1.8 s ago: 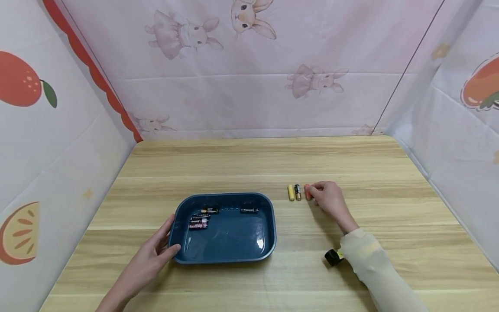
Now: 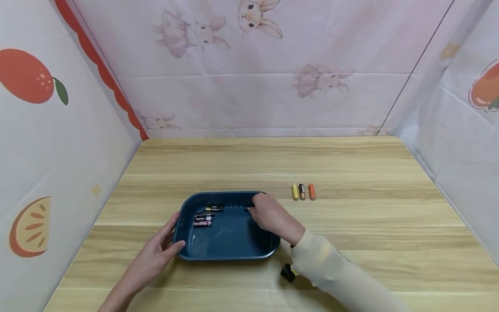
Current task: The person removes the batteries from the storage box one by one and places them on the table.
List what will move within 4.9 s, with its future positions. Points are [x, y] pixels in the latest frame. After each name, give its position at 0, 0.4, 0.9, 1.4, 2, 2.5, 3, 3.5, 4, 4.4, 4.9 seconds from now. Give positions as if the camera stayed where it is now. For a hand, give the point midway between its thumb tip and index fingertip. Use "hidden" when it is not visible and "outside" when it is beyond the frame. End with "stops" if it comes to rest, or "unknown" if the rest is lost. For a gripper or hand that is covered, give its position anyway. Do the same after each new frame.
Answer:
black battery: [249, 208] [240, 213] [231, 203] [271, 166] [324, 152] [330, 167] [329, 183] [326, 191] [321, 192] stops
right hand: [247, 212] [238, 221] [228, 207] [266, 168] [318, 156] [325, 168] [324, 183] [320, 190] [317, 193] stops

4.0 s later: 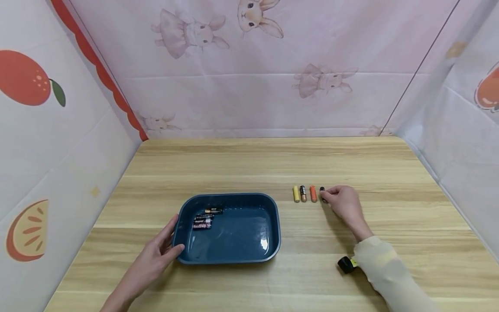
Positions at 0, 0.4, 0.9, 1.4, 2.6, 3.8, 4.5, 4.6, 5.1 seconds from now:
black and gold battery: [214, 211] [214, 211] [214, 211] [214, 211] [214, 211] [215, 216] [216, 216] [214, 209] [253, 172]
right hand: [318, 194] [318, 196] [318, 196] [321, 192] [220, 204] [215, 218] [218, 221] [215, 213] [250, 178]

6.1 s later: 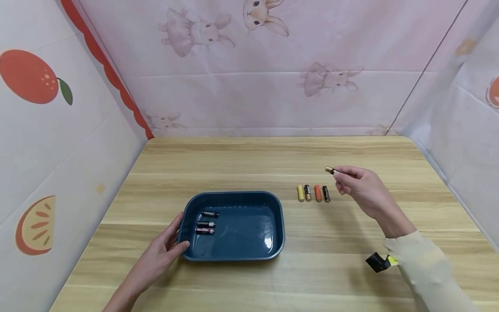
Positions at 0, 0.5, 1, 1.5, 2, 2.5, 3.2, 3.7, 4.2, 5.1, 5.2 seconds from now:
black and gold battery: [333, 172] [348, 175] [344, 186] [339, 193] [335, 194] stops
right hand: [327, 173] [339, 175] [337, 186] [333, 193] [330, 194] [329, 195] [332, 193] [336, 192] [337, 181] [213, 203] [209, 208]

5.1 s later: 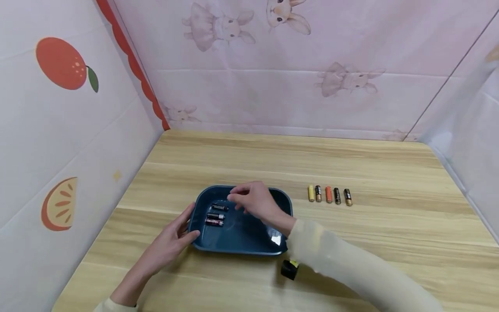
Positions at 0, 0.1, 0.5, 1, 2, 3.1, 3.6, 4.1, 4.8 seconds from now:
black battery with white lettering: [220, 208] [220, 208] [220, 207] [217, 209] [219, 181] [364, 147] [367, 178] [363, 193] [357, 198]
right hand: [225, 196] [221, 200] [217, 205] [219, 213] [219, 186] [357, 150] [361, 178] [357, 194] [352, 199]

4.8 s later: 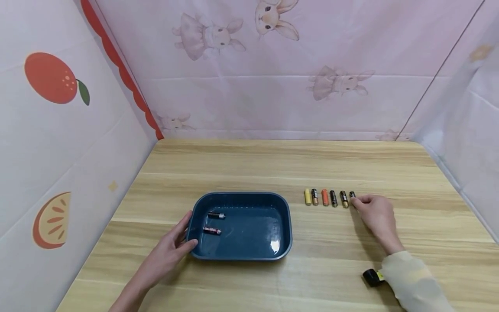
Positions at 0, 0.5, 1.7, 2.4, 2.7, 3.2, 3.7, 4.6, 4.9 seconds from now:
black and silver battery: [216, 215] [216, 215] [216, 215] [216, 215] [216, 215] [213, 216] [211, 216] [276, 153] [312, 147]
right hand: [348, 201] [348, 202] [335, 171] [226, 196] [212, 207] [211, 219] [211, 220] [275, 160] [310, 155]

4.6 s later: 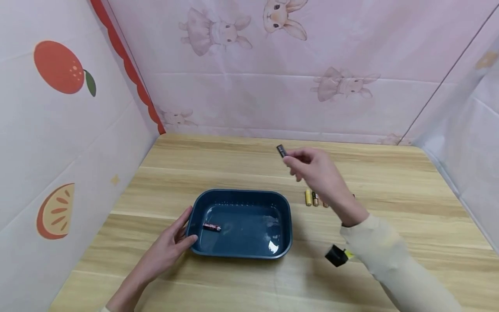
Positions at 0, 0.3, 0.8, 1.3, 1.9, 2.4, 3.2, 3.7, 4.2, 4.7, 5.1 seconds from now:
black and silver battery: [282, 153] [318, 148] [364, 172] [375, 191] [368, 201] [364, 202] stops
right hand: [279, 160] [315, 156] [358, 176] [368, 193] [362, 204] [359, 204] [358, 206] [362, 204] [363, 189] [321, 170] [266, 187]

